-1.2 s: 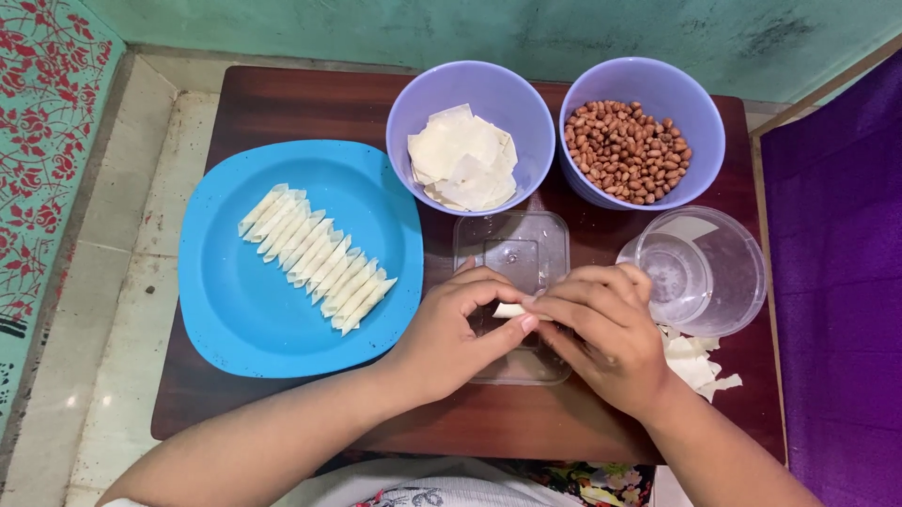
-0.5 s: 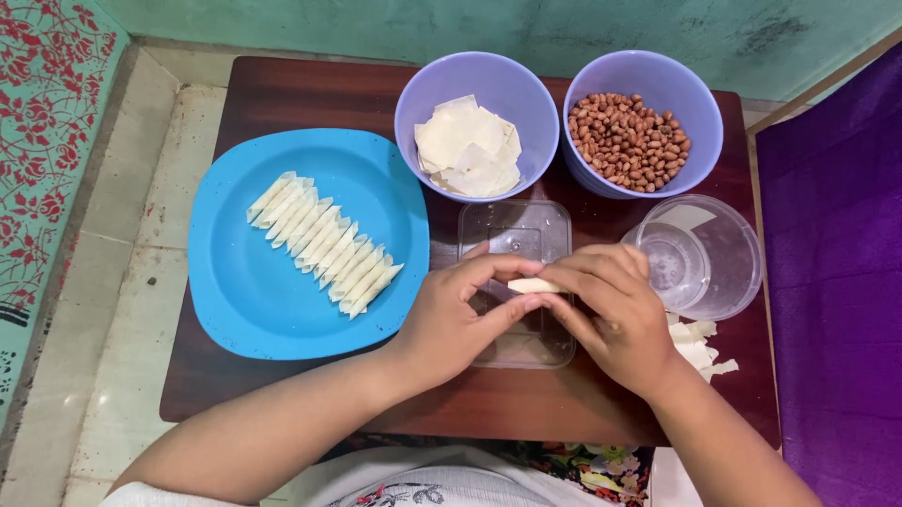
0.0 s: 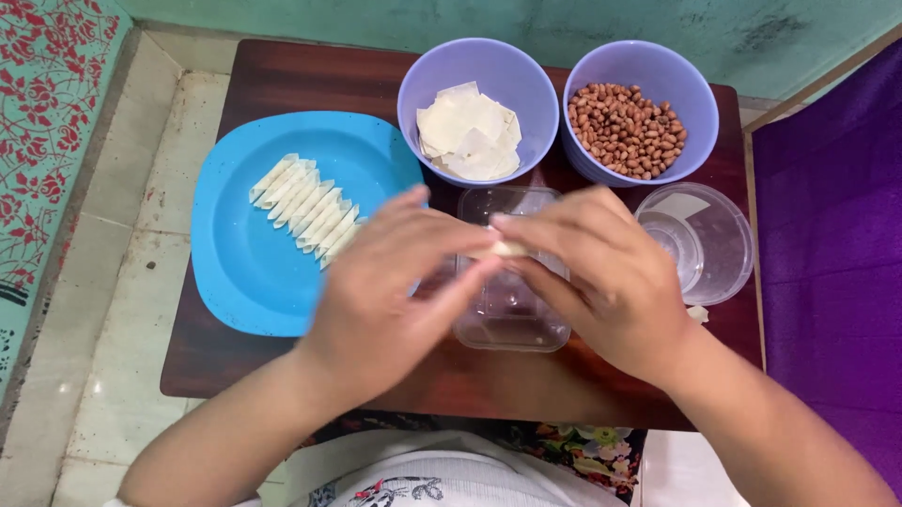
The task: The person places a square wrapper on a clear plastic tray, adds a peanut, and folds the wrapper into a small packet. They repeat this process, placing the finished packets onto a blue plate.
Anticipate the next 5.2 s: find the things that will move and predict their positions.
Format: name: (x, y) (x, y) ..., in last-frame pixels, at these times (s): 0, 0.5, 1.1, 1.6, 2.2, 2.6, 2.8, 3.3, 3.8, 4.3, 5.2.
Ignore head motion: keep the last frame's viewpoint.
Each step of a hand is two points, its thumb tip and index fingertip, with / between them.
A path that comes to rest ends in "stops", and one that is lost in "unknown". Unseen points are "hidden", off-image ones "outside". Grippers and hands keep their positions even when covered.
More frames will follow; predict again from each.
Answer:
small rolled wrapper packet: (507, 248) (339, 236) (348, 241) (354, 244) (355, 244) (355, 258) stops
left hand: (486, 270)/(486, 239) (336, 243)/(331, 228) (346, 250)/(340, 236) (339, 246)/(343, 241) (348, 251)/(348, 241) (421, 147)/(427, 131) (415, 115)/(421, 125) (439, 122)/(439, 134) (431, 146)/(442, 132) (436, 122)/(462, 118) (447, 126)/(453, 125)
right hand: (511, 270)/(502, 218) (357, 233)/(345, 221) (366, 235)/(355, 232) (367, 238)/(357, 233) (371, 234)/(366, 235) (492, 109)/(479, 90) (469, 171)/(463, 135) (505, 113)/(501, 114) (476, 141)/(473, 134) (490, 146)/(492, 130) (495, 157)/(494, 156)

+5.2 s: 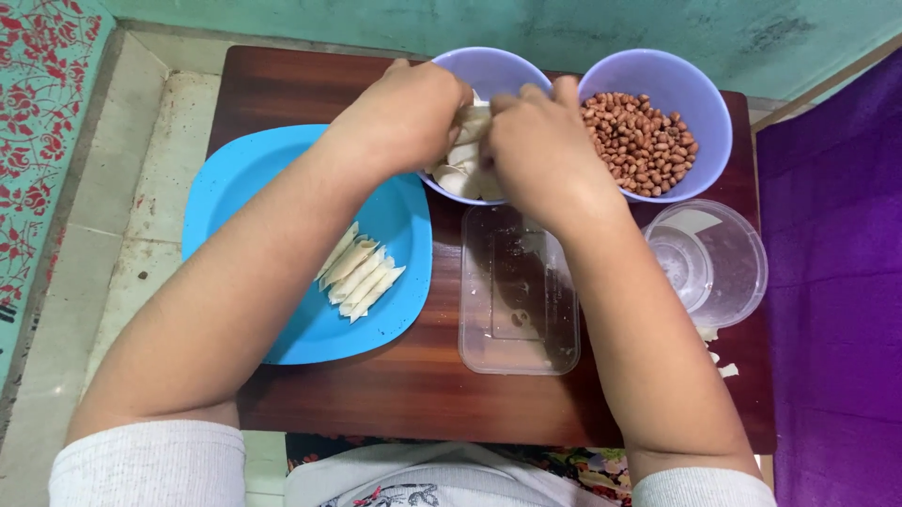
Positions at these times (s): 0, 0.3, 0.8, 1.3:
bunch of white square wrappers: (469, 132) (479, 135) (476, 121) (474, 114)
left hand: (445, 129)/(450, 128) (459, 169)/(456, 124) (453, 117)/(446, 122) (461, 109)/(446, 113)
right hand: (493, 161)/(492, 159) (501, 127)/(481, 119) (505, 129)/(507, 134) (503, 159)/(494, 142)

